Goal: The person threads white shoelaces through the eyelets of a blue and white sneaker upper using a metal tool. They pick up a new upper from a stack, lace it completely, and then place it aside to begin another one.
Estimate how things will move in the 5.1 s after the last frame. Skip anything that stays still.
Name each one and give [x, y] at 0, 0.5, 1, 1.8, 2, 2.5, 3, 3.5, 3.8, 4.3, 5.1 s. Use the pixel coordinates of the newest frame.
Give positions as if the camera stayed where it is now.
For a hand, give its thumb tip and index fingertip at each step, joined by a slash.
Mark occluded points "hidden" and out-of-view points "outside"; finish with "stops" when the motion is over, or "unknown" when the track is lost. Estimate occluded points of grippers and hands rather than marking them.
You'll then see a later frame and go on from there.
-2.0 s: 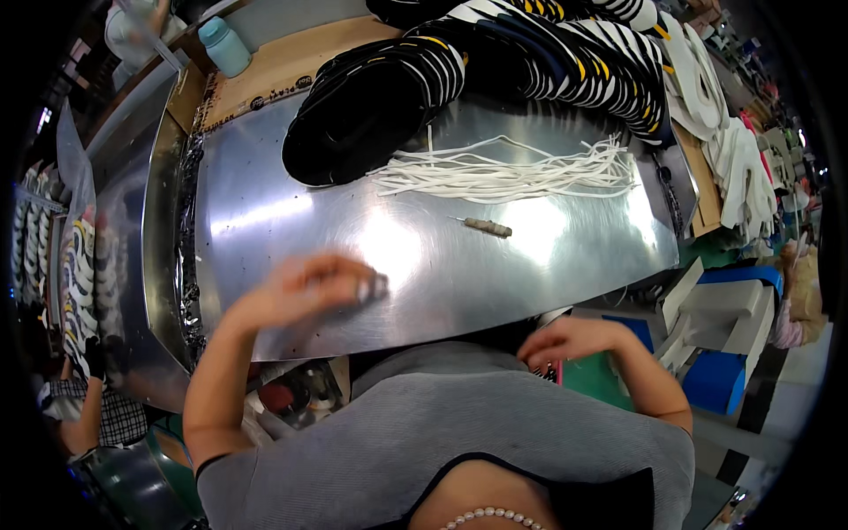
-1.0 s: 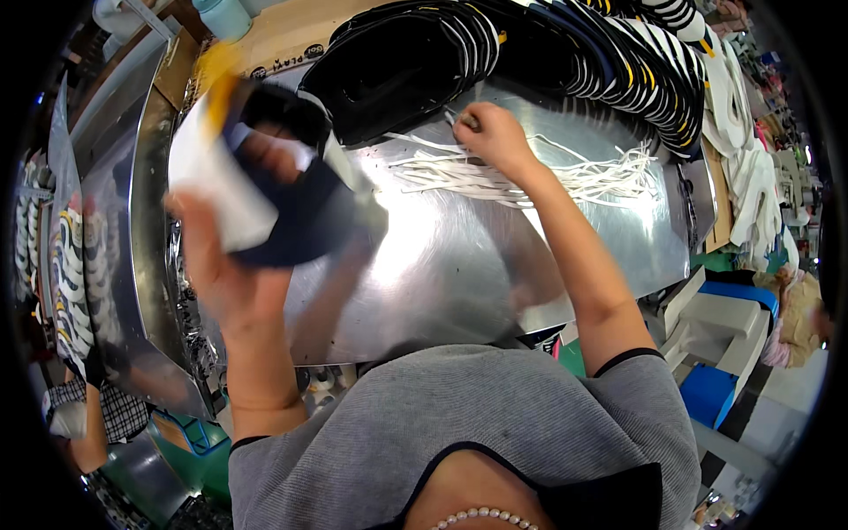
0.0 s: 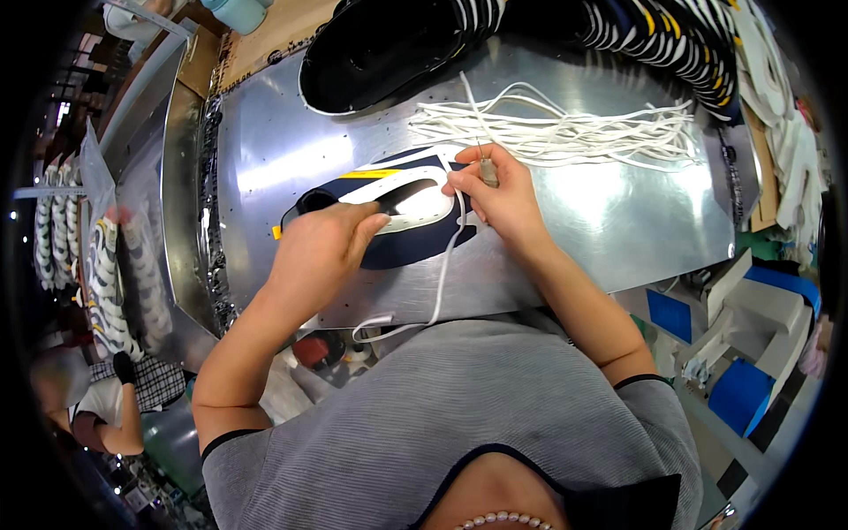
metal lacing hook with wrapped handle: [488, 170] [486, 175] [479, 208] [485, 172] [487, 164] [489, 145] [437, 205] [536, 273] [480, 191] [473, 233] [493, 200]
navy, white and yellow sneaker upper: [382, 209] [389, 205] [398, 204] [391, 226] [379, 205] [375, 178] [369, 151] [397, 214] [395, 222] [400, 210] [403, 222]
white shoelace: [450, 249] [451, 243] [449, 255] [431, 274] [432, 249] [412, 227] [413, 199] [489, 250] [452, 239] [454, 234] [446, 197]
left hand: [383, 217]/[373, 214] [411, 167]/[446, 181] [426, 197]/[436, 183] [445, 220]/[439, 197] [412, 206]/[429, 205] [378, 188]/[374, 174] [394, 193]/[381, 180] [408, 228]/[404, 204] [418, 236]/[410, 216] [439, 210]/[422, 211] [437, 231]/[440, 218]
right hand: [450, 173]/[454, 160] [449, 178]/[466, 159] [442, 207]/[469, 185] [462, 202]/[461, 191] [475, 200]/[479, 173] [451, 158]/[472, 131] [407, 221]/[409, 221] [502, 279]/[498, 270] [444, 194]/[443, 184] [467, 232]/[475, 224] [457, 229]/[464, 205]

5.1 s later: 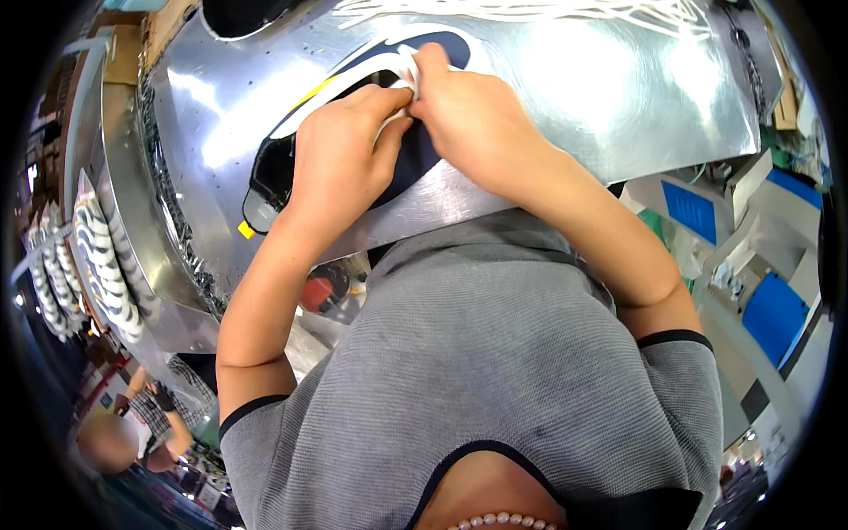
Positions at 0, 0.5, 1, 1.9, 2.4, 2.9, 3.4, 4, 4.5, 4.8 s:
metal lacing hook with wrapped handle: [472, 59] [488, 27] [477, 13] [504, 5] outside [434, 18] [454, 5] outside hidden hidden
navy, white and yellow sneaker upper: [360, 119] [327, 107] [327, 87] [358, 46] [342, 17] [356, 48] [372, 41] [381, 47] [393, 56] [397, 54]
white shoelace: [409, 77] [407, 142] [406, 104] [307, 33] [402, 28] [416, 56] [425, 55] [438, 63] [447, 62] [449, 59]
left hand: [404, 120]/[406, 103] [340, 132]/[356, 126] [334, 90]/[333, 86] [190, 106]/[192, 96] [352, 6]/outside [384, 6]/[380, 23] [396, 22]/[383, 23] [388, 33]/[392, 42] [418, 29]/[407, 17] [415, 26]/[411, 14]
right hand: [432, 115]/[436, 84] [423, 63]/[451, 5] [419, 33]/outside [464, 16]/outside [393, 5]/[392, 5] [406, 28]/outside [433, 17]/[441, 18] outside [431, 6]/outside [431, 3]/outside

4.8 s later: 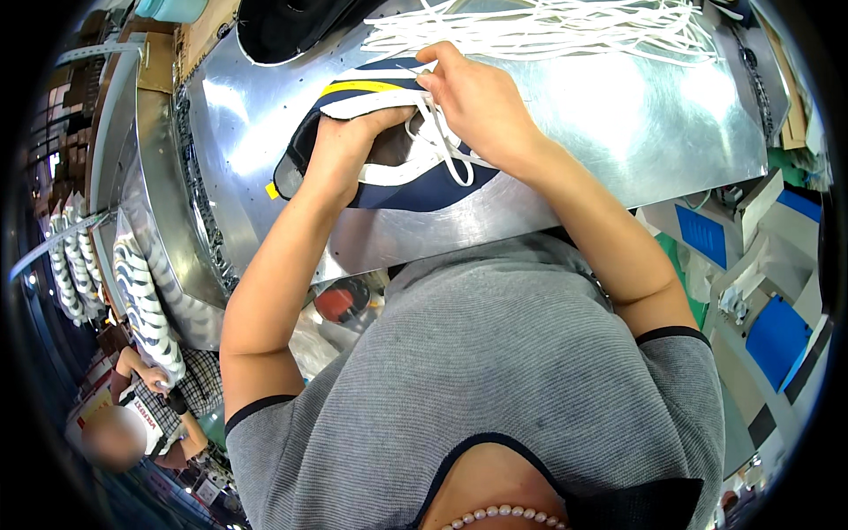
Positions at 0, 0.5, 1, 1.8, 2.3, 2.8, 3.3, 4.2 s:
metal lacing hook with wrapped handle: hidden hidden [456, 176] [424, 144] [415, 149] [410, 172] [428, 184] [461, 207]
navy, white and yellow sneaker upper: [395, 136] [391, 142] [387, 132] [355, 130] [358, 133] [355, 156] [368, 159] [388, 186]
white shoelace: [443, 139] [360, 145] [413, 116] [393, 111] [389, 111] [383, 140] [400, 148] [435, 196]
left hand: [408, 112]/[404, 92] [263, 262]/[248, 237] [389, 165]/[379, 163] [389, 148]/[363, 142] [393, 160]/[371, 149] [393, 191]/[374, 172] [399, 198]/[377, 173] [414, 235]/[414, 227]
right hand: [421, 79]/[425, 60] [433, 62]/[443, 45] [432, 173]/[434, 152] [409, 151]/[420, 145] [413, 156]/[426, 154] [409, 168]/[421, 153] [423, 177]/[428, 155] [451, 211]/[463, 188]

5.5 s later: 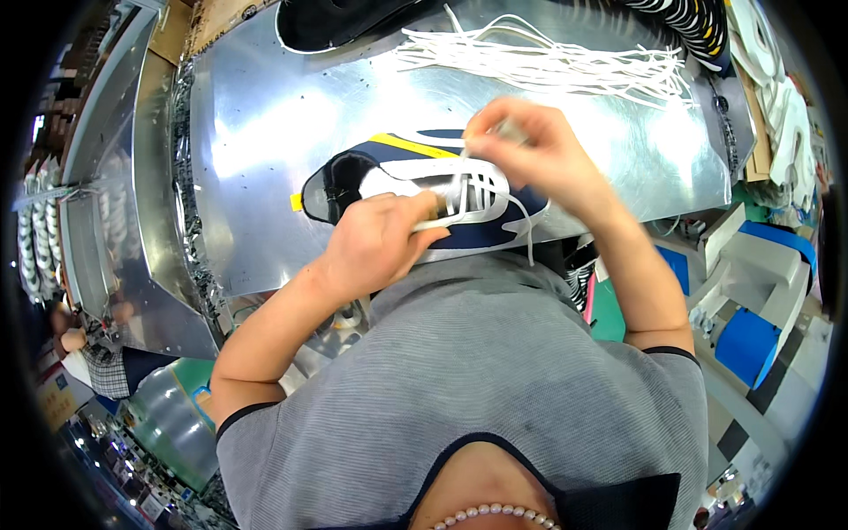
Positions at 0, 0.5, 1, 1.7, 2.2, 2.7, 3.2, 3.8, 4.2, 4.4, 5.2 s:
metal lacing hook with wrapped handle: [509, 132] [468, 143] [468, 159] [475, 143] [511, 151] [496, 273] [484, 238] [458, 117] [461, 117] [468, 115] [467, 161]
navy, white and yellow sneaker upper: [424, 192] [417, 188] [408, 183] [410, 171] [416, 151] [368, 106] [380, 110] [386, 136] [382, 138] [382, 136] [388, 135]
white shoelace: [473, 185] [455, 190] [451, 185] [453, 178] [443, 143] [428, 136] [437, 128] [428, 127] [426, 120] [428, 117] [438, 117]
left hand: [446, 237]/[436, 194] [423, 173]/[401, 146] [417, 174]/[392, 149] [408, 174]/[395, 135] [400, 181]/[373, 132] [398, 127]/[380, 123] [407, 146]/[397, 125] [423, 163]/[402, 135] [423, 157]/[403, 135] [430, 156]/[407, 133] [426, 157]/[405, 146]
right hand: [473, 140]/[469, 141] [441, 156]/[442, 146] [456, 163]/[464, 155] [476, 158]/[483, 139] [491, 155]/[502, 136] [510, 266]/[494, 243] [454, 244]/[457, 234] [426, 112]/[434, 105] [429, 113]/[437, 104] [432, 112]/[442, 106] [458, 163]/[469, 162]

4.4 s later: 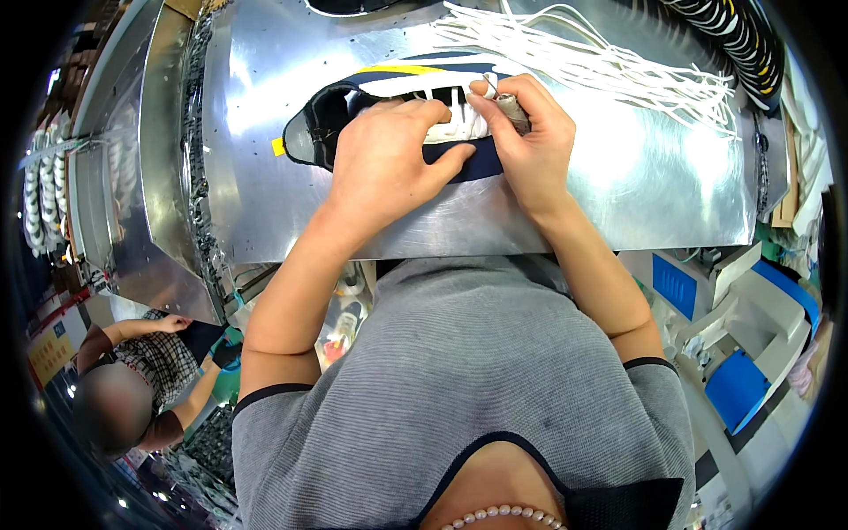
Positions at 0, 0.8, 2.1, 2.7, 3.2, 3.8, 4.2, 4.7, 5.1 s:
metal lacing hook with wrapped handle: [511, 110] [503, 160] hidden [504, 89] [503, 126] [500, 114] [539, 102] [484, 154] [466, 205]
navy, white and yellow sneaker upper: [413, 119] [419, 119] [436, 143] [424, 148] [418, 145] [427, 154] [430, 151] [427, 149] [441, 123]
white shoelace: [466, 106] [477, 107] [512, 134] [464, 149] [464, 157] [465, 169] [459, 155] [451, 147] [463, 124]
left hand: [464, 148]/[441, 120] [459, 148]/[437, 134] [463, 183]/[457, 167] [409, 106]/[415, 94] [446, 133]/[422, 95] [428, 143]/[420, 101] [440, 157]/[424, 92] [451, 144]/[430, 92] [444, 80]/[429, 60]
right hand: [472, 100]/[484, 96] [493, 160]/[504, 160] unknown

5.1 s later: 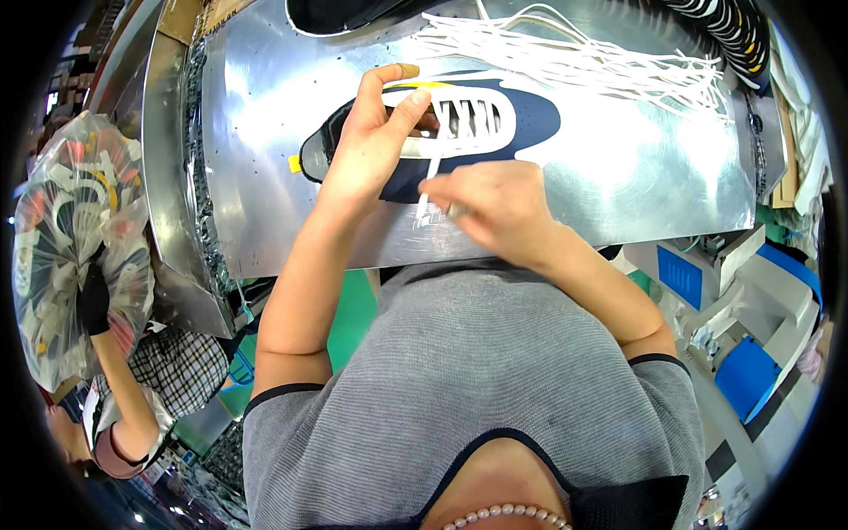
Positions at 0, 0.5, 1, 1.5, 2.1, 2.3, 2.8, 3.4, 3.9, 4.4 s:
metal lacing hook with wrapped handle: [456, 209] [479, 182] [479, 163] [453, 175] [501, 102] [483, 99] [473, 121] [467, 102] [502, 20] [534, 124]
navy, white and yellow sneaker upper: [429, 132] [413, 150] [416, 159] [415, 149] [421, 160] [414, 163] [416, 158] [384, 162] [196, 97] [191, 98]
white shoelace: [448, 132] [440, 145] [438, 154] [437, 140] [460, 155] [445, 158] [440, 157] [418, 140] [189, 102] [191, 100]
navy, white and yellow sneaker upper: [344, 13] [344, 13] [344, 13] [344, 13] [344, 13] [344, 13] [344, 13] [344, 13] [344, 13] outside
white shoelace: hidden hidden hidden hidden hidden hidden hidden hidden [513, 36] [554, 86]
left hand: [427, 92]/[414, 73] [407, 179]/[398, 161] [427, 183]/[404, 168] [435, 187]/[425, 170] [434, 199]/[417, 156] [424, 210]/[414, 175] [439, 191]/[416, 138] [345, 206]/[362, 175] [243, 58]/[226, 65] [224, 31]/[212, 29]
right hand: [436, 208]/[423, 191] [443, 185]/[449, 184] [449, 165]/[459, 153] [452, 179]/[464, 178] [470, 112]/[471, 100] [457, 99]/[461, 94] [460, 132]/[463, 120] [432, 106]/[432, 105] [478, 22]/[486, 20] [496, 150]/[485, 150]

